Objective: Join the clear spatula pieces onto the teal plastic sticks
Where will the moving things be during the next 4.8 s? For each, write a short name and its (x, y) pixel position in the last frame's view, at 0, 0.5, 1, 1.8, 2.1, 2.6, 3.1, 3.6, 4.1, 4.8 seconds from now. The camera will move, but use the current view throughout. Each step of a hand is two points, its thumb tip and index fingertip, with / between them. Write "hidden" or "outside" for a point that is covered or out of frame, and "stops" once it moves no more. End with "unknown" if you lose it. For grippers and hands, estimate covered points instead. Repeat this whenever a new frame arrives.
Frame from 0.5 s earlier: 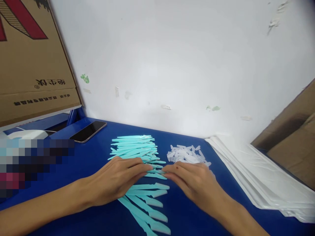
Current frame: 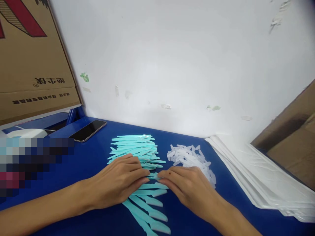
teal plastic stick: (149, 176) (145, 183) stops
teal plastic stick: (148, 174) (148, 174) (148, 174) (150, 173) (150, 172) (150, 166) (149, 161) (149, 162) (150, 163) (148, 170)
clear spatula piece: (159, 176) (160, 185) (161, 183) stops
clear spatula piece: hidden hidden hidden (180, 163) (177, 164) (173, 166) (170, 162) (167, 163) (167, 165) (159, 172)
left hand: (146, 179)/(151, 178) (139, 175)/(142, 177) (139, 174)/(141, 178) (142, 173)/(142, 176) (143, 173)/(142, 176) (136, 165)/(144, 169) (141, 163)/(141, 168) (141, 162)/(142, 166) (142, 165)/(145, 168) (142, 169)/(146, 169)
right hand: (163, 180)/(158, 179) (162, 183)/(162, 185) (182, 167)/(177, 165) (183, 164)/(182, 165) (196, 166)/(179, 163) (195, 168)/(179, 168) (179, 166)/(170, 162) (176, 165)/(166, 162) (174, 167)/(164, 164) (169, 175)/(159, 173)

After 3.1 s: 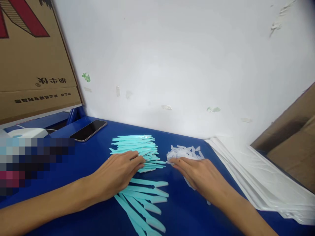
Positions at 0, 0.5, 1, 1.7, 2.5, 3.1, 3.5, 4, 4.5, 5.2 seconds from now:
teal plastic stick: (146, 182) (146, 182) (146, 182) (146, 182) (139, 186) stops
teal plastic stick: (149, 162) (149, 162) (150, 164) (148, 170) hidden hidden hidden hidden hidden hidden
teal plastic stick: hidden hidden hidden hidden hidden hidden hidden hidden (140, 156) (148, 160)
clear spatula piece: (161, 184) (161, 184) (161, 184) (161, 184) (155, 188) (158, 187) stops
clear spatula piece: (170, 163) (167, 163) (167, 166) (159, 173) hidden hidden hidden hidden hidden hidden
left hand: (141, 163)/(141, 169) (141, 162)/(142, 167) (143, 165)/(145, 168) (142, 170)/(146, 170) (132, 169)/(141, 155) (133, 165)/(133, 164) (135, 166)/(133, 164) (134, 157)/(138, 163) (131, 157)/(148, 155) (140, 164)/(148, 161)
right hand: (179, 166)/(170, 162) (176, 165)/(166, 163) (174, 168)/(165, 165) (170, 176)/(159, 173) (152, 197)/(147, 187) (180, 161)/(175, 156) (178, 162)/(172, 162) (180, 163)/(174, 163) (182, 159)/(175, 162) (173, 170)/(163, 165)

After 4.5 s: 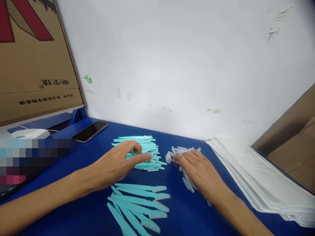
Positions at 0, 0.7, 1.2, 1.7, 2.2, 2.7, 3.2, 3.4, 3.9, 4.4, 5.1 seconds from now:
teal plastic stick: (141, 157) (149, 161) (149, 161) (149, 162) (150, 163) (150, 164) (149, 174) (149, 175) (149, 176) (149, 179) (141, 181)
clear spatula piece: hidden (174, 188) (172, 190) (171, 163) (166, 166) (167, 166) (162, 177) (162, 178) (160, 178) (157, 180) (156, 180)
left hand: (133, 158)/(149, 156) (142, 165)/(150, 162) (143, 166)/(150, 161) (144, 166)/(147, 165) (145, 168)/(150, 165) (144, 167)/(149, 165) (146, 175)/(150, 174) (145, 176)/(149, 176) (145, 176)/(148, 179) (144, 178)/(149, 182) (139, 167)/(141, 167)
right hand: (183, 161)/(176, 163) (174, 171)/(164, 166) (174, 187)/(176, 189) (171, 162)/(172, 163) (168, 166)/(173, 169) (168, 164)/(171, 168) (160, 178)/(162, 182) (160, 179)/(162, 184) (162, 180)/(160, 181) (162, 182)/(157, 185) (179, 162)/(175, 157)

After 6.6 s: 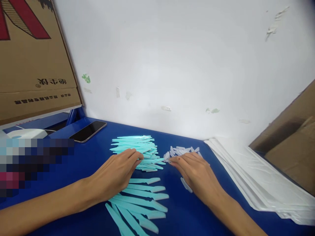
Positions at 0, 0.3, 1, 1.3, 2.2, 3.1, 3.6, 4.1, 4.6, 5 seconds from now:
teal plastic stick: (146, 161) (146, 161) (148, 172) (148, 172) (142, 176) (142, 176) (142, 176) (142, 176) hidden hidden
teal plastic stick: hidden hidden hidden hidden hidden hidden (145, 162) (147, 165) (147, 173) (147, 177)
clear spatula piece: (168, 160) (167, 161) (159, 173) (158, 173) (157, 176) (157, 176) (157, 176) (157, 176) hidden hidden
clear spatula piece: hidden hidden hidden hidden hidden (176, 161) (171, 160) (164, 164) (157, 174) (155, 178)
left hand: (138, 163)/(142, 162) (141, 164)/(145, 162) (142, 173)/(148, 174) (141, 172)/(145, 177) (135, 167)/(134, 170) (138, 169)/(136, 170) (138, 166)/(137, 169) (143, 166)/(142, 168) (143, 173)/(145, 175) (142, 178)/(142, 178)
right hand: (174, 162)/(172, 163) (175, 163)/(171, 161) (167, 176)/(161, 172) (165, 176)/(159, 174) (179, 163)/(175, 158) (180, 161)/(177, 164) (174, 160)/(171, 159) (166, 165)/(165, 164) (159, 176)/(158, 179) (158, 179)/(151, 175)

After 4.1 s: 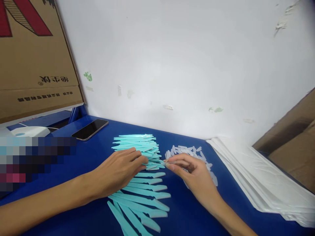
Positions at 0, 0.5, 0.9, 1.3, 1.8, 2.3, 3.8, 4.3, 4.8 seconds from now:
teal plastic stick: (149, 164) (149, 172) (148, 176) (146, 181) (146, 181) (146, 181) (146, 181) hidden hidden
teal plastic stick: hidden hidden hidden hidden (145, 162) (149, 160) (151, 172) (149, 177) (139, 173)
bunch of capped teal sticks: (139, 206) (139, 206) (139, 206) (139, 206) (139, 206) (139, 206) (139, 206) (142, 210) (154, 208)
clear spatula piece: (166, 163) (159, 173) (157, 177) (162, 186) (162, 186) (162, 186) (162, 186) hidden hidden
clear spatula piece: hidden hidden hidden hidden (179, 160) (174, 159) (158, 173) (157, 179) hidden
left hand: (145, 165)/(144, 167) (145, 172)/(147, 173) (143, 176)/(143, 177) (139, 167)/(138, 169) (141, 164)/(140, 167) (134, 162)/(143, 165) (144, 174)/(148, 177) outside/(145, 220) (142, 234)/(146, 223)
right hand: (168, 164)/(167, 163) (161, 175)/(160, 178) (160, 178)/(152, 174) (174, 163)/(168, 163) (183, 160)/(180, 161) (176, 161)/(174, 160) (162, 178)/(157, 176) (158, 182)/(154, 180) (157, 184)/(152, 178)

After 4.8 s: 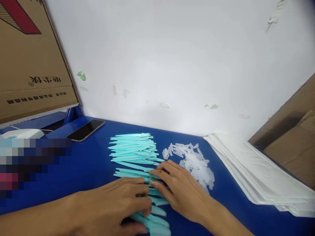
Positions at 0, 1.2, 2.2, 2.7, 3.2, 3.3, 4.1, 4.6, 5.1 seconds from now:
teal plastic stick: (136, 167) (136, 167) (140, 170) (143, 162) (146, 164) (147, 164) (148, 170) (142, 170) (140, 169)
bunch of capped teal sticks: (152, 206) (148, 197) stops
clear spatula piece: hidden (181, 163) (171, 161) (168, 164) (166, 164) (165, 165) (156, 169) stops
left hand: (140, 232)/(143, 222) (138, 167)/(140, 169) (136, 168)/(133, 173) (141, 163)/(142, 164) (141, 167)/(145, 166) (141, 167)/(146, 165) (142, 171)/(146, 173) (137, 162)/(143, 160) (132, 156)/(134, 150)
right hand: (155, 183)/(150, 177) (182, 162)/(180, 165) (175, 164)/(166, 154) (171, 163)/(167, 163) (171, 167)/(163, 162) (170, 167)/(162, 163) (162, 174)/(155, 172) (166, 172)/(159, 174) (180, 155)/(176, 154)

